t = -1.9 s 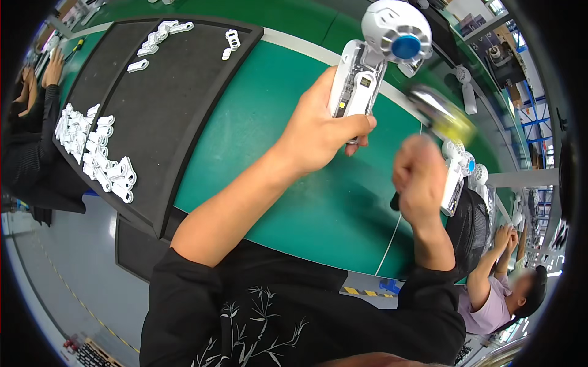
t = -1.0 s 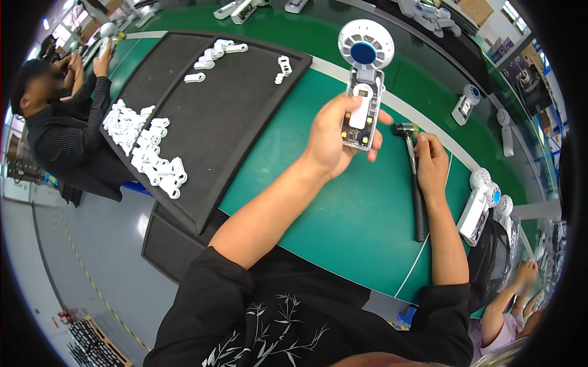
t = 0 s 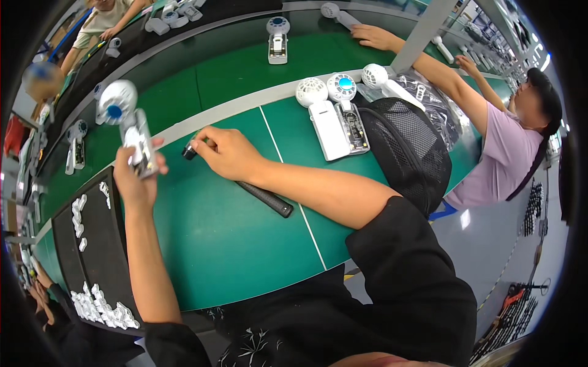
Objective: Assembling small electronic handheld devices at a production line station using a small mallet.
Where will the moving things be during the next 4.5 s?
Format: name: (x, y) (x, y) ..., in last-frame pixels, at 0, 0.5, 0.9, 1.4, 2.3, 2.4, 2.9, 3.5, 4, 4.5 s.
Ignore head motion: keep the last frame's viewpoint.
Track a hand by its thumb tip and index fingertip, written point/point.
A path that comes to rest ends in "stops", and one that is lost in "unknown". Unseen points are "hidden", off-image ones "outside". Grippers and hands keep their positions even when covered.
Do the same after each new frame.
small mallet with black grip and yellow tip: (237, 180) (231, 179) (236, 175) (229, 176) (229, 176) (229, 176) (229, 176) (229, 176) (229, 176) (229, 161)
white handheld fan with blue center: (129, 128) (185, 64) (223, 72) stops
white handheld fan with blue center: (77, 144) (77, 144) (84, 134) (78, 143) (94, 164) (92, 164) (72, 185) (82, 207) (70, 222) (52, 268)
small white plastic cover plate: hidden hidden hidden hidden (123, 299) (116, 297) (172, 123) (171, 169) (130, 168) (106, 170)
left hand: (130, 146)/(149, 130) (188, 65)/(186, 67) (102, 122)/(87, 130) (119, 103)/(136, 89) (158, 101)/(154, 99) (157, 103)/(154, 101) (157, 112)/(137, 105) (180, 177)/(135, 135) (144, 179)/(128, 149) (119, 175)/(112, 161)
right hand: (200, 144)/(203, 143) (192, 151)/(194, 149) (207, 145)/(211, 145) (219, 129)/(219, 129) (126, 301)/(118, 291) (122, 300)/(114, 290) (174, 116)/(169, 92) (166, 170)/(159, 131) (156, 155)/(163, 137) (195, 144)/(215, 137)

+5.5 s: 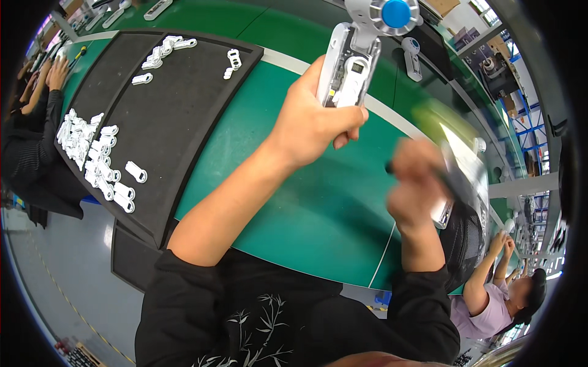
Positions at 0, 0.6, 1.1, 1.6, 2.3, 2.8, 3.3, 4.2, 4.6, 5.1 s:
small mallet with black grip and yellow tip: (427, 156) (391, 137) (327, 169) stops
white handheld fan with blue center: (358, 50) (354, 63) (331, 65) (330, 66) (332, 69) (332, 71) (327, 66) (436, 98) stops
small white plastic cover plate: (353, 81) (347, 91) (325, 85) (324, 82) (325, 84) (326, 86) (319, 85) hidden hidden hidden
left hand: (366, 113)/(358, 84) (370, 119)/(363, 96) (315, 52)/(341, 73) (323, 72)/(342, 74) (319, 82)/(344, 82) (321, 81)/(342, 79) (316, 82)/(336, 76) (330, 85)/(326, 76) (336, 101)/(332, 85) (342, 71)/(334, 57)
right hand: (438, 173)/(413, 181) (403, 128)/(389, 155) (346, 116)/(352, 127) (354, 108)/(355, 112) (359, 107)/(361, 104) (359, 107)/(363, 100) (361, 106)/(365, 101) (340, 116)/(339, 104) (343, 111)/(340, 102) (364, 107)/(361, 101)

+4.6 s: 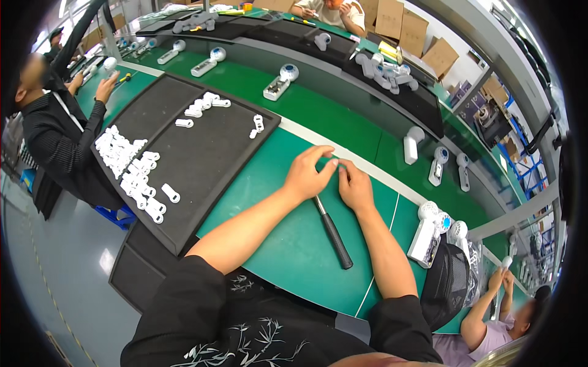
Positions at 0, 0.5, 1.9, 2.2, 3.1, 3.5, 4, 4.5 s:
white handheld fan with blue center: (280, 82) (280, 82) (320, 87) (295, 83) (305, 85) (292, 103) (329, 129) (333, 135)
small white plastic cover plate: (171, 193) (171, 193) (171, 193) (171, 193) (184, 173) (322, 147) (341, 164) (339, 165)
left hand: (333, 160)/(331, 148) (339, 136)/(334, 125) (341, 113)/(326, 106) (321, 105)/(306, 99) (322, 109)/(311, 101) (317, 145)/(305, 119) (331, 176)/(320, 122) (331, 180)/(321, 129)
right hand: (340, 169)/(338, 162) (357, 165)/(355, 161) (359, 167)/(357, 162) (241, 136)/(245, 137) (197, 172)/(199, 169) (327, 162)/(321, 146) (344, 171)/(345, 152) (340, 166)/(353, 143)

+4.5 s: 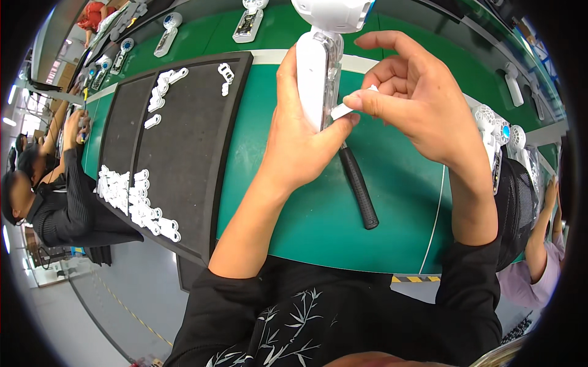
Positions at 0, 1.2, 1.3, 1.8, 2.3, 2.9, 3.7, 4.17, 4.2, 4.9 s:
small mallet with black grip and yellow tip: (346, 154) (366, 141) (379, 99) (375, 123) (349, 117) (368, 136) (349, 137) stops
white handheld fan with blue center: (322, 55) (223, 54) (212, 60) (252, 46) (258, 43) (249, 58) (270, 69) (283, 58) (287, 60) (413, 31)
white handheld fan with blue center: hidden (262, 15) (262, 15) (262, 15) (262, 15) (262, 15) (262, 15) (394, 23) (397, 23) (412, 30)
white handheld fan with blue center: (249, 20) (249, 20) (249, 20) (249, 20) (249, 20) (249, 20) (249, 20) (249, 20) (249, 20) (290, 9)
small white plastic cover plate: (353, 104) (270, 62) (263, 61) (293, 67) (295, 72) (279, 74) (291, 84) (299, 82) (300, 83) hidden
left hand: (349, 118)/(305, 48) (289, 81)/(271, 55) (280, 81)/(262, 56) (309, 93)/(291, 56) (315, 95)/(296, 57) (251, 61)/(283, 53) (269, 91)/(294, 68) (283, 90)/(303, 75) (285, 89)/(306, 76) (304, 25)/(278, 22)
right hand: (355, 99)/(362, 54) (345, 116)/(361, 113) (349, 96)/(363, 97) (369, 116)/(390, 151) (378, 116)/(382, 147) (344, 98)/(355, 111) (339, 99)/(341, 93) (388, 52)/(393, 39) (388, 52)/(392, 40) (401, 53)/(399, 45)

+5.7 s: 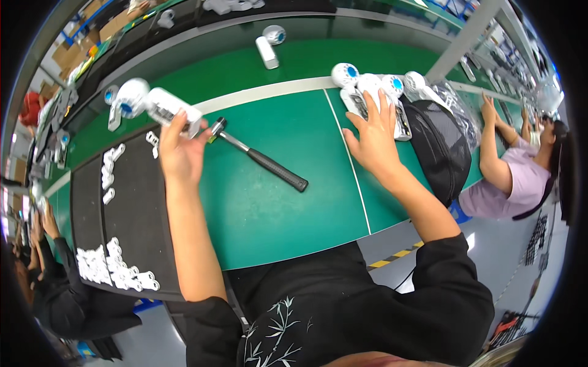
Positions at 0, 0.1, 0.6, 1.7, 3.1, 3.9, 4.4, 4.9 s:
small mallet with black grip and yellow tip: (254, 154) (254, 154) (254, 154) (254, 154) (265, 157) (266, 129) (262, 124) (257, 119)
white handheld fan with blue center: (158, 104) (173, 98) (197, 93) (185, 93) (184, 112) (187, 102) stops
small white plastic cover plate: hidden hidden (150, 277) (209, 130) (185, 125) (182, 126) (181, 127) (179, 131)
left hand: (180, 114)/(185, 110) (202, 110)/(201, 105) (218, 112)/(202, 107) (213, 122)/(180, 101) (207, 129)/(195, 112) (206, 130)/(195, 111) stops
right hand: (350, 128)/(347, 115) (323, 127)/(319, 112) (156, 258)/(151, 250) (228, 133)/(219, 114) (248, 141)/(255, 128) (260, 130)/(271, 137) unknown

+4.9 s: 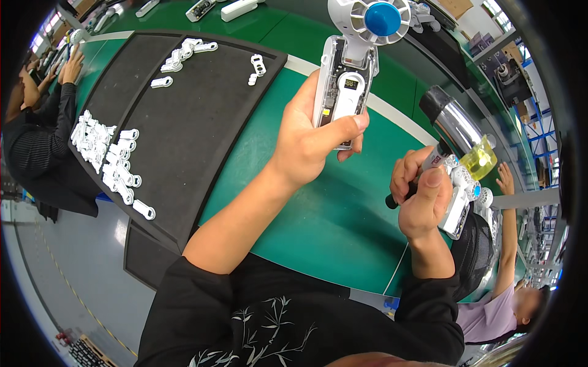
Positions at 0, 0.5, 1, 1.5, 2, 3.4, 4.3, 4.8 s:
small mallet with black grip and yellow tip: (432, 165) (392, 147) (388, 154) (385, 160) (363, 169) (366, 161) stops
white handheld fan with blue center: (352, 72) (348, 76) (364, 84) (361, 79) (331, 75) (338, 14) (379, 55) (385, 58)
white handheld fan with blue center: (241, 8) (241, 8) (241, 8) (241, 8) (241, 8) (294, 21) (251, 58) (258, 66)
small white plastic cover plate: (347, 96) (344, 98) (353, 106) (349, 99) (326, 94) hidden hidden hidden
left hand: (366, 119)/(358, 88) (362, 118)/(354, 91) (364, 122)/(360, 103) (357, 114)/(356, 95) (308, 68)/(340, 78) (301, 84)/(316, 87) (288, 80)/(290, 80) (307, 77)/(301, 70)
right hand: (436, 172)/(407, 176) (412, 170)/(400, 174) (403, 173)/(397, 178) (388, 156)/(382, 171) (366, 138)/(368, 135) (283, 12)/outside (368, 74)/(373, 61) (234, 26)/(238, 25)

